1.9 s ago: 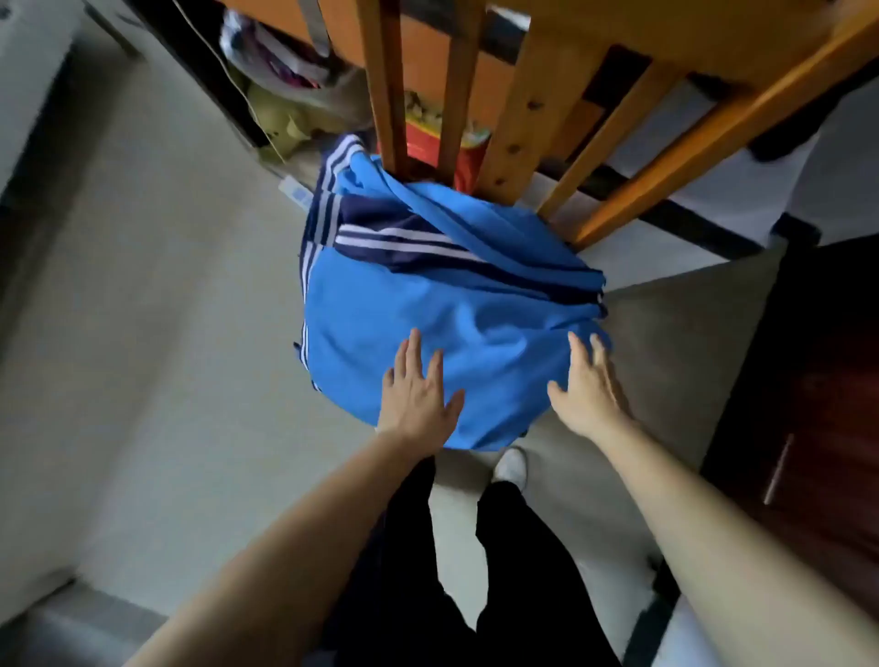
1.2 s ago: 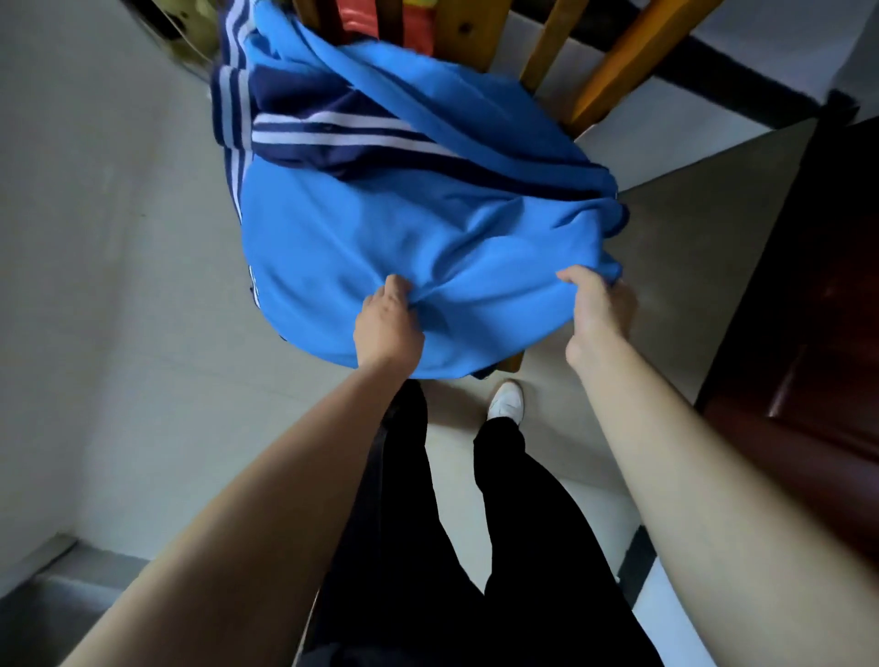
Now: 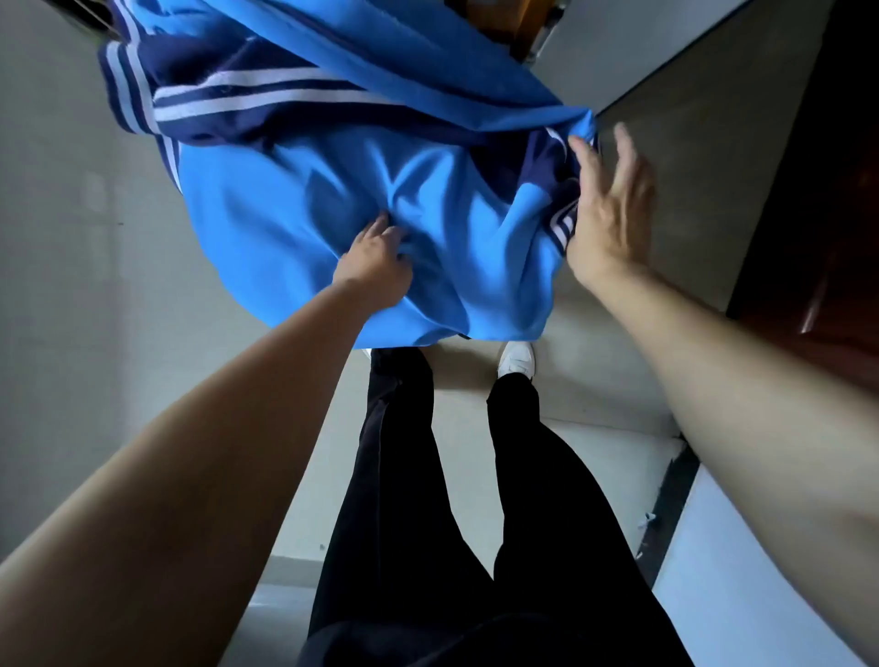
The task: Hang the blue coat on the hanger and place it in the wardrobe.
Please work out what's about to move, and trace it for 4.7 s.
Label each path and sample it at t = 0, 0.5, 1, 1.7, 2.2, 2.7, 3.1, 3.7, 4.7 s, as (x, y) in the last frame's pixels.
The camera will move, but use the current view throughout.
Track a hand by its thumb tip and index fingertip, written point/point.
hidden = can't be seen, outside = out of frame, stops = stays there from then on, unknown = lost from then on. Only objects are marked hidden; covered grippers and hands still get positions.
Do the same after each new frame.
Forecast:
blue jacket with navy striped sleeves: (371, 165) (352, 180) (256, 344) outside outside outside outside outside outside
left hand: (400, 253)/(403, 231) (486, 280)/(464, 290) (98, 556)/(98, 489) outside outside unknown
right hand: (592, 200)/(582, 159) (532, 214)/(531, 189) (353, 208)/(370, 174) unknown

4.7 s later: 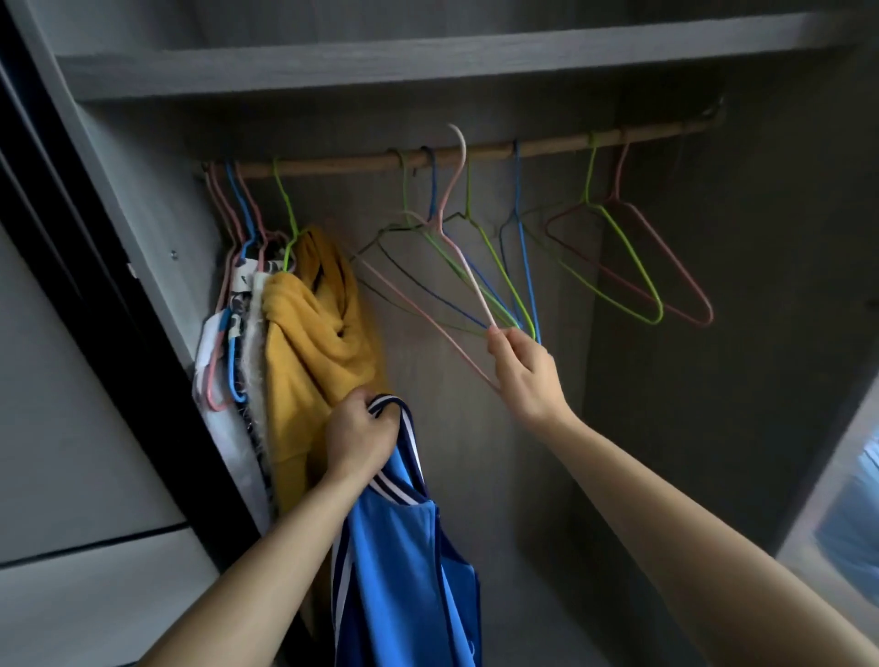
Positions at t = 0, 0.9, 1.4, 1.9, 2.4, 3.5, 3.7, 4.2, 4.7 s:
blue jacket with navy striped sleeves: (405, 564) (420, 627) (443, 647) (471, 572) (481, 603) (480, 553) (500, 547) (516, 558) (532, 641)
pale pink hanger: (446, 282) (554, 574) (589, 635) (582, 596) (635, 623) (560, 544) (573, 528) (635, 490) (644, 533)
left hand: (390, 402)/(391, 405) (407, 462)/(378, 464) (445, 491)/(432, 481) (396, 484)/(388, 482) (448, 428)/(458, 419) (447, 441)/(439, 426) (488, 477)/(478, 448) (539, 380)/(503, 431) (572, 484)/(549, 467)
right hand: (493, 326)/(494, 362) (544, 523)/(529, 541) (558, 553)/(554, 593) (590, 516)/(574, 553) (612, 539)/(611, 588) (539, 457)/(531, 494) (547, 434)/(542, 470) (602, 397)/(591, 455) (633, 470)/(667, 476)

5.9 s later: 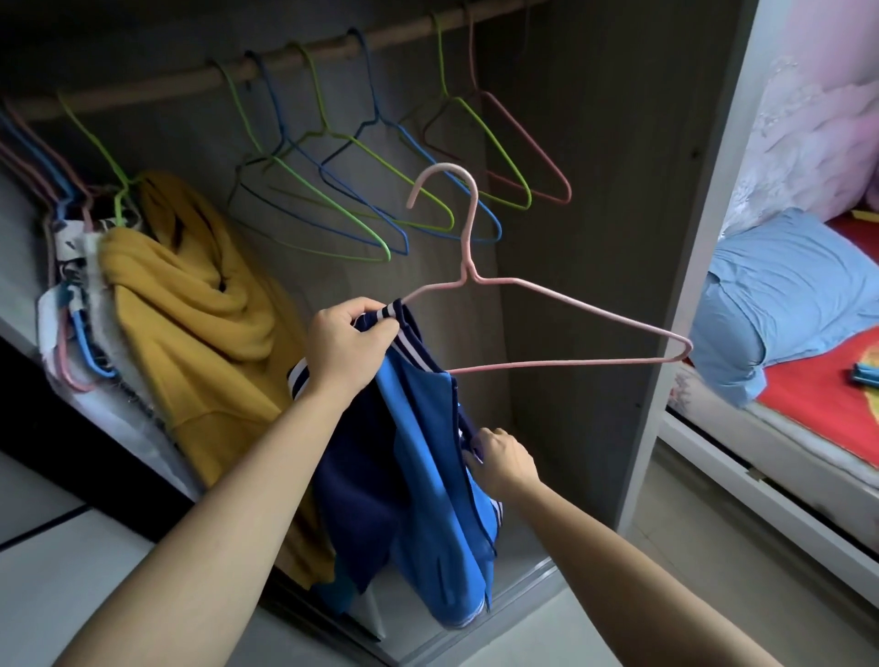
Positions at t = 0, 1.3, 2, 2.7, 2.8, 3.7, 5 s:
blue jacket with navy striped sleeves: (405, 474) (447, 447) (454, 462) (471, 443) (477, 428) (546, 402) (673, 319)
pale pink hanger: (481, 316) (446, 373) (440, 333) (461, 319) (454, 296) (511, 204) (643, 120)
left hand: (388, 321)/(393, 325) (358, 366)/(347, 383) (333, 324)/(333, 317) (409, 337)/(408, 337) (401, 319)/(400, 322) (433, 230)/(439, 230) (533, 128)/(563, 63)
right hand: (464, 451)/(477, 447) (568, 306)/(568, 313) (556, 290)/(563, 288) (511, 319)/(523, 318) (497, 302)/(505, 309) (621, 198)/(652, 206) (737, 125)/(765, 139)

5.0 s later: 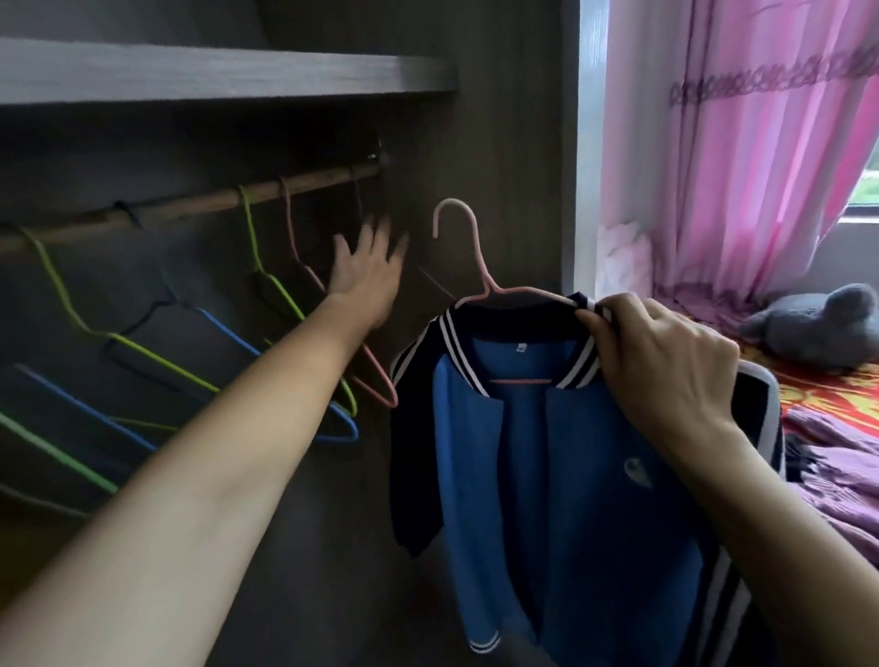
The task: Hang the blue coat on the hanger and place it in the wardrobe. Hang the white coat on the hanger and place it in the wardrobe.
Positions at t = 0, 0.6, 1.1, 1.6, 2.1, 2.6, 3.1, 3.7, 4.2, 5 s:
blue jacket with navy striped sleeves: (570, 488) (528, 489) (463, 440) (433, 426) (429, 406) stops
pale pink hanger: (494, 303) (439, 283) (395, 217) (379, 237) stops
green hanger: (48, 454) (48, 454) (48, 454) (48, 454) (48, 454) outside outside stops
blue hanger: (82, 406) (82, 406) (82, 406) (82, 406) (82, 406) outside hidden hidden hidden hidden
lime green hanger: (144, 364) (144, 364) (144, 364) (144, 364) (36, 470) outside hidden hidden hidden hidden
blue hanger: (227, 358) (240, 379) (178, 422) (109, 445) (134, 454) outside hidden hidden hidden hidden
lime green hanger: (288, 309) (239, 367) (164, 402) (119, 425) (139, 432) outside hidden hidden hidden hidden
coral pink hanger: (336, 330) (260, 375) (165, 412) (120, 431) (141, 426) outside hidden hidden hidden hidden
thin purple hanger: (419, 268) (310, 323) (269, 361) (224, 362) (203, 354) outside outside stops
left hand: (380, 296)/(402, 234) (303, 311)/(294, 296) (261, 341)/(253, 324) (223, 379)/(215, 363) (125, 225)/(120, 210) outside (284, 346)/(256, 284) outside unknown
right hand: (589, 314)/(617, 324) (516, 284)/(554, 296) (456, 210)/(487, 219) (425, 265)/(437, 270) (201, 311)/(225, 299) outside/(1, 431) (438, 472)/(448, 440) unknown

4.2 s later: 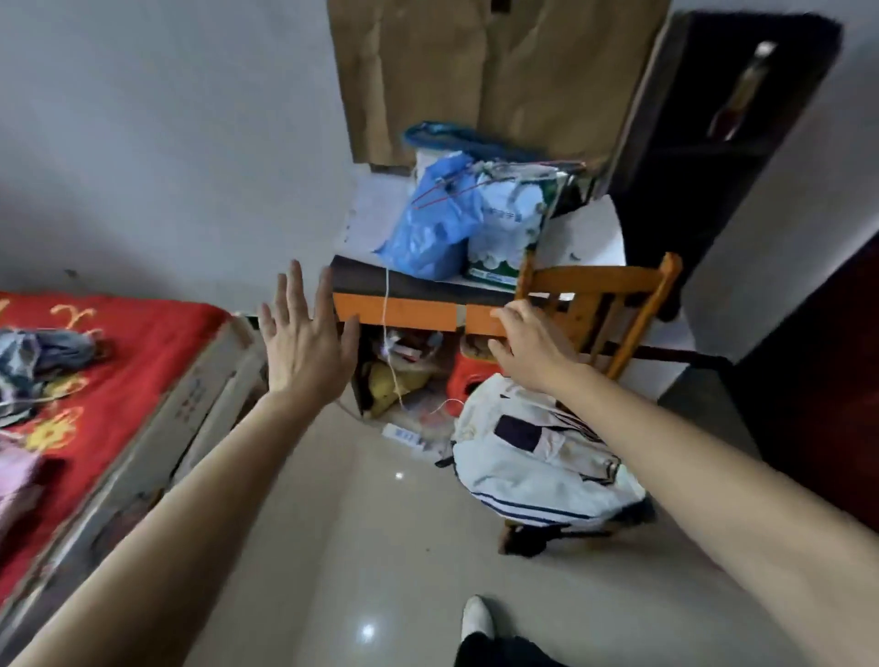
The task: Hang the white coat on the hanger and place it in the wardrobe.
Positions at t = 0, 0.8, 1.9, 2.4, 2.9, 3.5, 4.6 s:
white jacket with navy collar: (536, 461) (536, 461) (546, 473) (549, 470) (425, 455) outside hidden
left hand: (354, 318)/(321, 271) (576, 418)/(552, 384) (594, 395)/(570, 398) (544, 394)/(532, 385) (368, 375)/(342, 365) unknown
right hand: (490, 339)/(493, 315) (664, 443)/(671, 436) (633, 462)/(630, 452) (603, 408)/(603, 437) (487, 382)/(483, 395) outside unknown

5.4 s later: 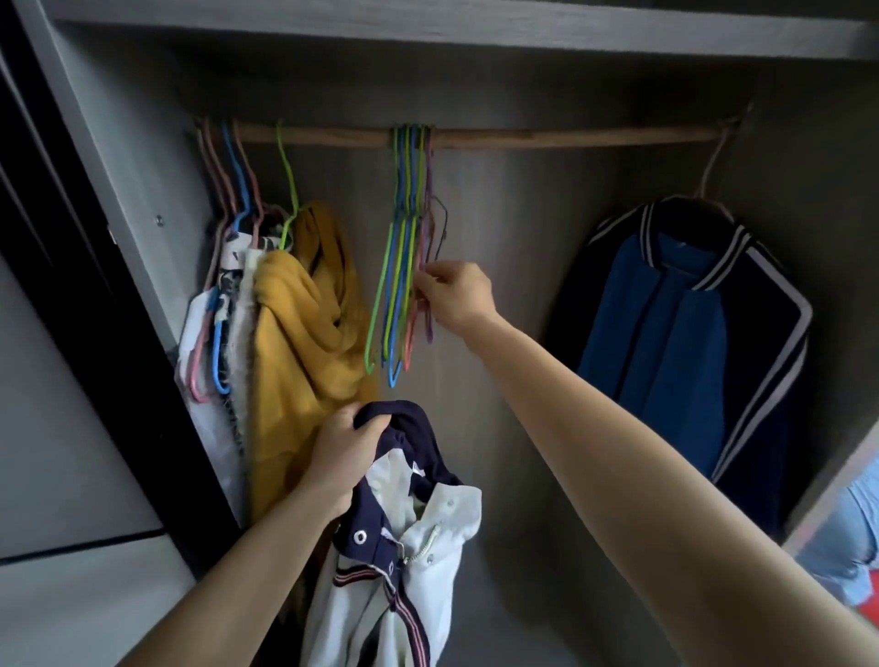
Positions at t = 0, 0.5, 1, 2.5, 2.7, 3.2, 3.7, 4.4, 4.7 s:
white jacket with navy collar: (398, 550) (414, 537) (392, 534) outside outside outside outside (724, 653) (724, 635)
green hanger: (380, 289) (380, 289) (403, 271) outside outside outside outside (872, 666) (854, 595)
coral pink hanger: (416, 289) (451, 302) stops
left hand: (386, 417)/(395, 416) (386, 409)/(395, 413) (371, 408)/(379, 413) (682, 554)/(679, 560) (723, 539)/(716, 545) (817, 521)/(816, 535) (817, 525)/(807, 522) (746, 466)/(741, 436) (755, 446)/(706, 441)
right hand: (415, 276)/(412, 297) (445, 253)/(465, 246) (419, 272)/(434, 274) outside outside outside (782, 660)/outside (860, 528)/(838, 560) outside/(877, 524)

